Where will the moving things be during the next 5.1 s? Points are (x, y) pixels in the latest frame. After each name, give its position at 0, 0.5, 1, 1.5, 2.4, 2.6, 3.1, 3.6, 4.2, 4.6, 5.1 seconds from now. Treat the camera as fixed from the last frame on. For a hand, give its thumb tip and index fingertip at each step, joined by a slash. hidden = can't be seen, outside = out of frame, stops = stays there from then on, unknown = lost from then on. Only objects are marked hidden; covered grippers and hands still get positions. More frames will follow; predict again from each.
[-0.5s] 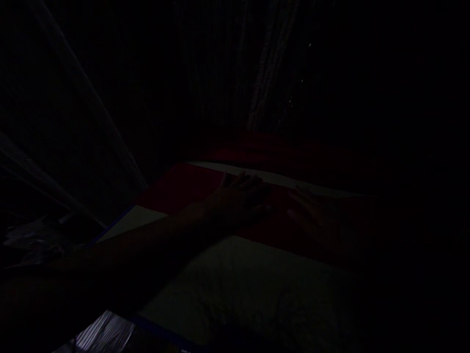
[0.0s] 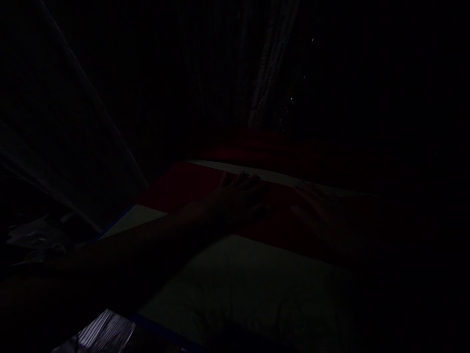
right hand: (294, 207)/(291, 189) (294, 206)/(292, 186) (294, 206)/(292, 187) (291, 209)/(289, 187) (283, 210)/(281, 192) (288, 212)/(285, 194) (286, 216)/(281, 197) (284, 214)/(281, 197) (289, 214)/(288, 192) (285, 218)/(285, 194) (296, 208)/(293, 189)

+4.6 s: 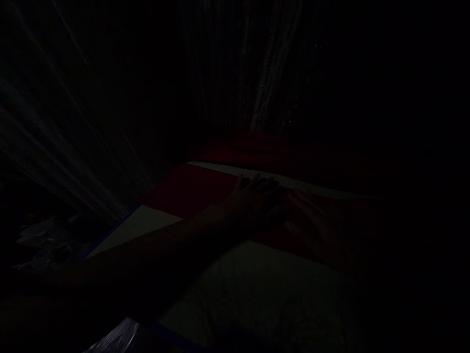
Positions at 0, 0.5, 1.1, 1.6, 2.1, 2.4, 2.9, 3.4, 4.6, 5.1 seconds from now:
right hand: (288, 221)/(288, 196) (299, 210)/(296, 191) (300, 210)/(297, 192) (300, 208)/(297, 190) (300, 209)/(298, 189) (300, 209)/(297, 189) (300, 209)/(298, 190) (299, 210)/(296, 192) (298, 211)/(294, 194) (297, 212)/(292, 195)

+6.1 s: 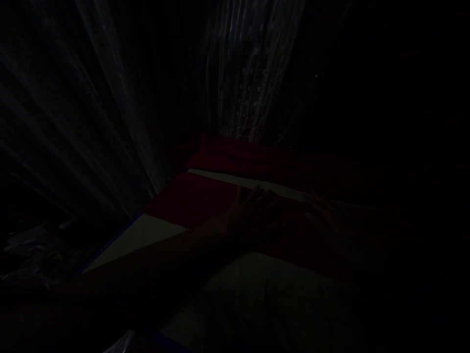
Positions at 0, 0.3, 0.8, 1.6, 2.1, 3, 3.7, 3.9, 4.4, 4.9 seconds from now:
left hand: (292, 226)/(286, 202) (295, 228)/(287, 205) (290, 222)/(283, 200) (285, 216)/(277, 199) (285, 216)/(275, 197) unknown
right hand: (303, 216)/(299, 200) (293, 220)/(287, 203) (297, 220)/(292, 204) unknown

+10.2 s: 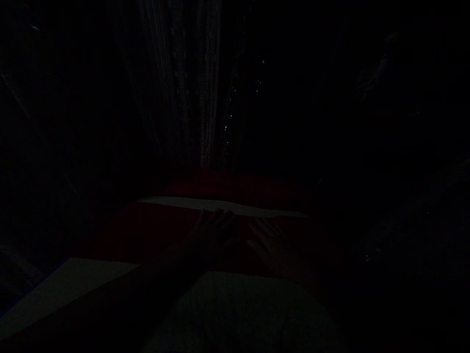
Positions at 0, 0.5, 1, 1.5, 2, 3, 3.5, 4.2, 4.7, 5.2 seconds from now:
left hand: (240, 240)/(237, 218) (235, 239)/(233, 218) (158, 219)/(168, 209) (220, 259)/(222, 232) (142, 220)/(149, 209) (231, 246)/(231, 223) unknown
right hand: (246, 240)/(247, 224) (247, 237)/(242, 223) (241, 236)/(241, 221) (240, 236)/(240, 221) (239, 236)/(239, 221) (244, 243)/(240, 227) (246, 234)/(246, 220) (242, 235)/(243, 221) (245, 237)/(244, 222) (256, 231)/(251, 218)

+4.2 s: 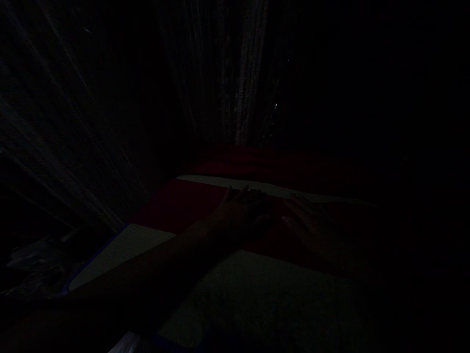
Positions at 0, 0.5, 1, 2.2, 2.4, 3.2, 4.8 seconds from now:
left hand: (272, 219)/(272, 205) (227, 205)/(232, 189) (313, 231)/(306, 206) unknown
right hand: (285, 218)/(283, 202) (288, 220)/(284, 204) (307, 214)/(297, 200) (281, 222)/(270, 215) (277, 217)/(271, 205) (284, 228)/(267, 216) (277, 208)/(275, 200)

